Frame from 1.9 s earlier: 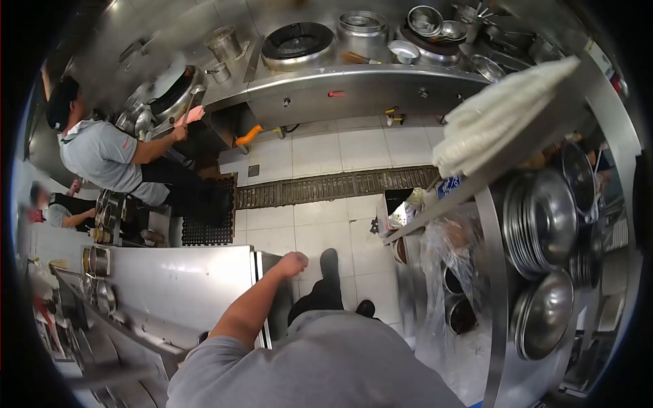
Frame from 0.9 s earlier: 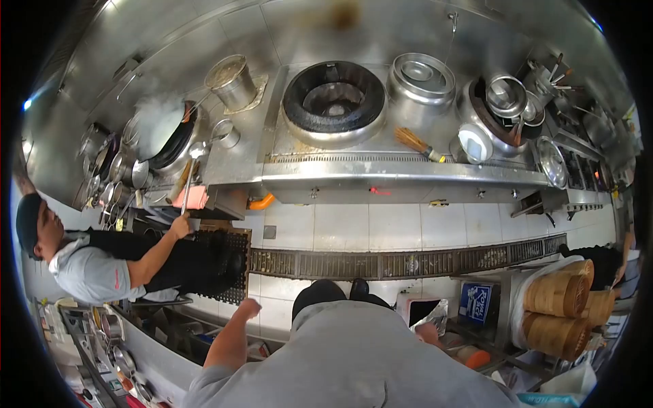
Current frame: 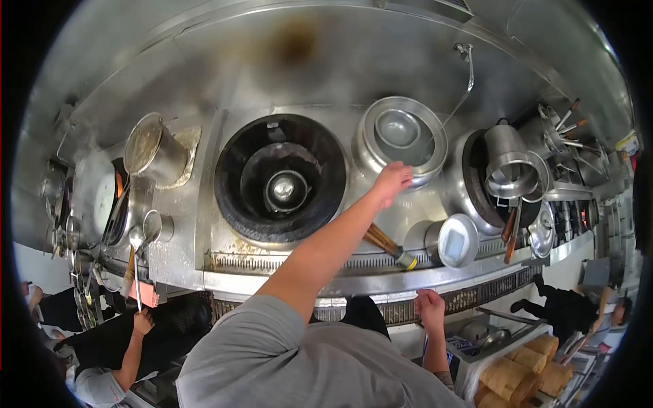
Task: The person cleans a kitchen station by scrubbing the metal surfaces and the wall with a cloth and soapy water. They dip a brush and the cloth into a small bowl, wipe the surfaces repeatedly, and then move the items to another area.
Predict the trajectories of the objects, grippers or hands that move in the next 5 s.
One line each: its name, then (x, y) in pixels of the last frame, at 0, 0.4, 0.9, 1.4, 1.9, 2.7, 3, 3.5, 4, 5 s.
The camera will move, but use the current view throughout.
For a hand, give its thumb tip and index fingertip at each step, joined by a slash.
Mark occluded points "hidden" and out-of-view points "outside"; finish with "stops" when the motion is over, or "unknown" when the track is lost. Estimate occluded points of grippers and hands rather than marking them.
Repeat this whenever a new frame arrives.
small steel bowl: (398, 129) (399, 127) (365, 91) (387, 115) (403, 134) (298, 234) (235, 227) (203, 185) (394, 199) (408, 131)
left hand: (410, 165)/(407, 160) (398, 136)/(399, 137) (363, 94)/(368, 91) (383, 128)/(380, 128) (401, 142)/(402, 146) (284, 256)/(283, 254) (222, 256)/(220, 253) (183, 219)/(179, 217) (330, 259)/(329, 244) (323, 308)/(321, 305)
right hand: (421, 291)/(417, 291) (438, 238)/(433, 240) (412, 150)/(408, 153) (418, 210)/(413, 214) (422, 208)/(417, 210) (321, 237)/(315, 240) (257, 235)/(250, 240) (211, 198)/(220, 186) (409, 206)/(410, 202) (445, 252)/(449, 231)

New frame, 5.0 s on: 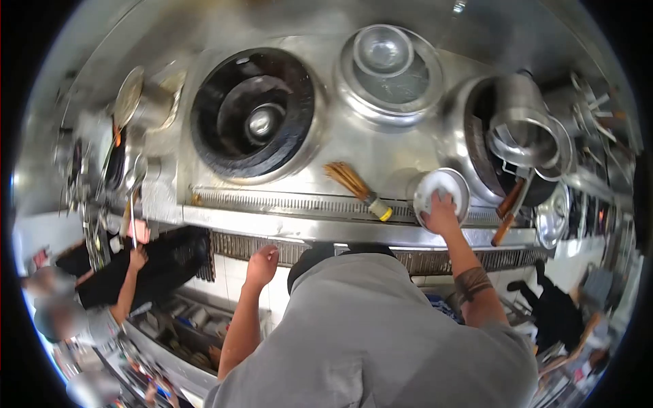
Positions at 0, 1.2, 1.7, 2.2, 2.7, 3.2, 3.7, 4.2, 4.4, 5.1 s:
light blue scrubbing cloth: (439, 197) (435, 199) (456, 199) (317, 105) (303, 63) (297, 48) (282, 43) (222, 66) (198, 101) (212, 91)
left hand: (276, 250)/(275, 246) (282, 237)/(282, 233) (269, 240)/(269, 238) (204, 214)/(205, 218) (197, 209)/(192, 215) stops
right hand: (427, 210)/(436, 187) (436, 210)/(439, 190) (449, 210)/(453, 191) (313, 106)/(321, 95) (299, 52)/(304, 55) (287, 44)/(292, 48) (261, 42)/(277, 45) (208, 76)/(213, 72) (186, 110)/(196, 105) (202, 107)/(208, 103)

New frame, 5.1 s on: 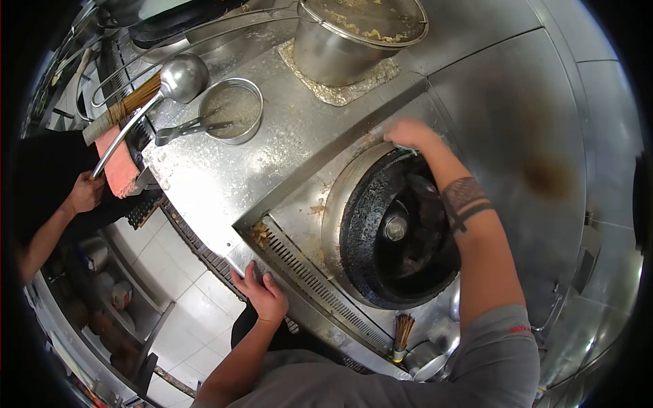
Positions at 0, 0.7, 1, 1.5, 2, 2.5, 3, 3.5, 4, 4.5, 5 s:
light blue scrubbing cloth: (405, 147) (390, 150) (383, 151) (368, 154) hidden hidden hidden (308, 217) (343, 287) (367, 305) (372, 311)
left hand: (265, 273)/(250, 260) (263, 272)/(248, 260) (263, 270)/(247, 257) (279, 270)/(275, 271) (276, 271)/(273, 271) (275, 275)/(272, 274) (277, 274)/(274, 272) (279, 273)/(277, 271) (282, 275)/(279, 273) (281, 277)/(276, 272) (283, 288)/(277, 280)
right hand: (376, 142)/(381, 143) (347, 183)/(347, 181) (334, 214)/(331, 213) (367, 161)/(365, 161) (326, 223)/(328, 215) (320, 274)/(321, 270) (315, 217)/(316, 211) (321, 216)/(323, 209) (348, 303)/(340, 294) (369, 314)/(358, 309) (373, 314)/(361, 310)

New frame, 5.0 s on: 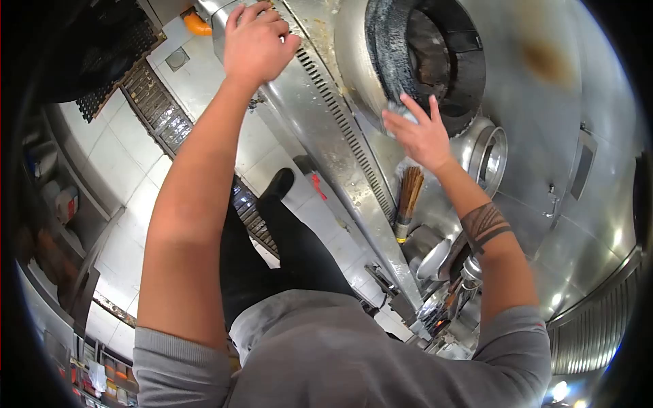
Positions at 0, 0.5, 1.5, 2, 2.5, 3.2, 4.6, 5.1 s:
light blue scrubbing cloth: (398, 116) (371, 90) (384, 94) (409, 156) (368, 126) (365, 118) (380, 113) (366, 111)
left hand: (298, 33)/(287, 31) (294, 30)/(285, 29) (298, 33)/(289, 31) (298, 33)/(291, 33) (295, 40)/(289, 38) (302, 40)/(293, 34) (303, 48)/(294, 43) (302, 47)/(294, 43)
right hand: (398, 125)/(384, 112) (373, 99)/(359, 79) (380, 106)/(375, 87) (414, 148)/(427, 146) (389, 117)/(398, 132) (387, 114)/(394, 125) (386, 114)/(394, 114) (385, 110)/(390, 108)

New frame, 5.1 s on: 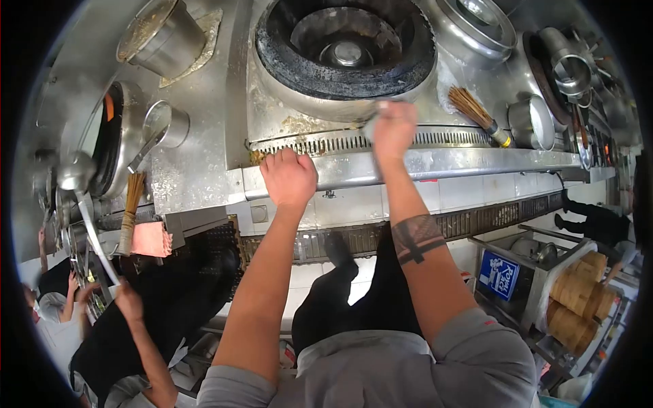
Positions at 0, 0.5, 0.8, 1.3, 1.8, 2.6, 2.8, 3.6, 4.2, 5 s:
light blue scrubbing cloth: (373, 126) (339, 107) (400, 122) (397, 129) (440, 113) (543, 114) (534, 120) (374, 123) (344, 132) (252, 102)
right hand: (379, 110)/(379, 106) (337, 113)/(335, 108) (418, 96)/(418, 107) (410, 102)/(411, 108) (428, 118)/(447, 95) (536, 106)/(539, 91) (531, 123)/(529, 105) (395, 128)/(386, 126) (358, 134)/(353, 132) (272, 110)/(264, 104)

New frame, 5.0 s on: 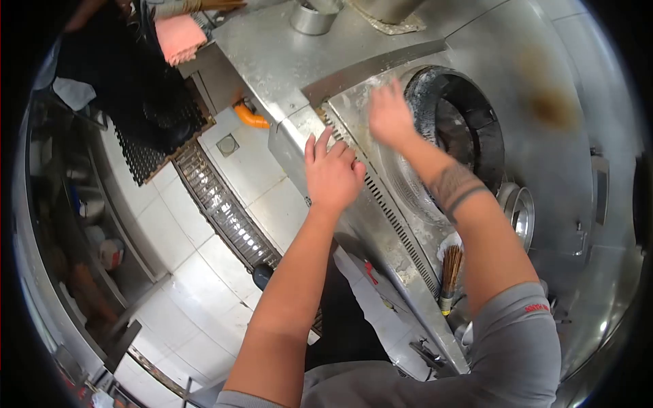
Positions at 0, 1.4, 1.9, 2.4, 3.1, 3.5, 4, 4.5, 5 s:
light blue scrubbing cloth: (375, 90) hidden hidden (429, 228) (483, 214) (500, 176) (467, 86) (501, 173) (467, 224)
left hand: (357, 158)/(354, 156) (362, 147)/(355, 149) (351, 155)/(344, 155) (362, 155)/(353, 157) (365, 151)/(360, 154) (365, 149)/(364, 152) (364, 146)/(361, 147) (364, 152)/(359, 155) (362, 155)/(352, 156)
right hand: (376, 112)/(376, 102) (429, 73)/(426, 76) (494, 176)/(487, 169) (453, 226)/(449, 230) (492, 203)/(482, 201) (507, 150)/(494, 161) (454, 69)/(459, 82) (511, 148)/(495, 161) (483, 213)/(470, 216)

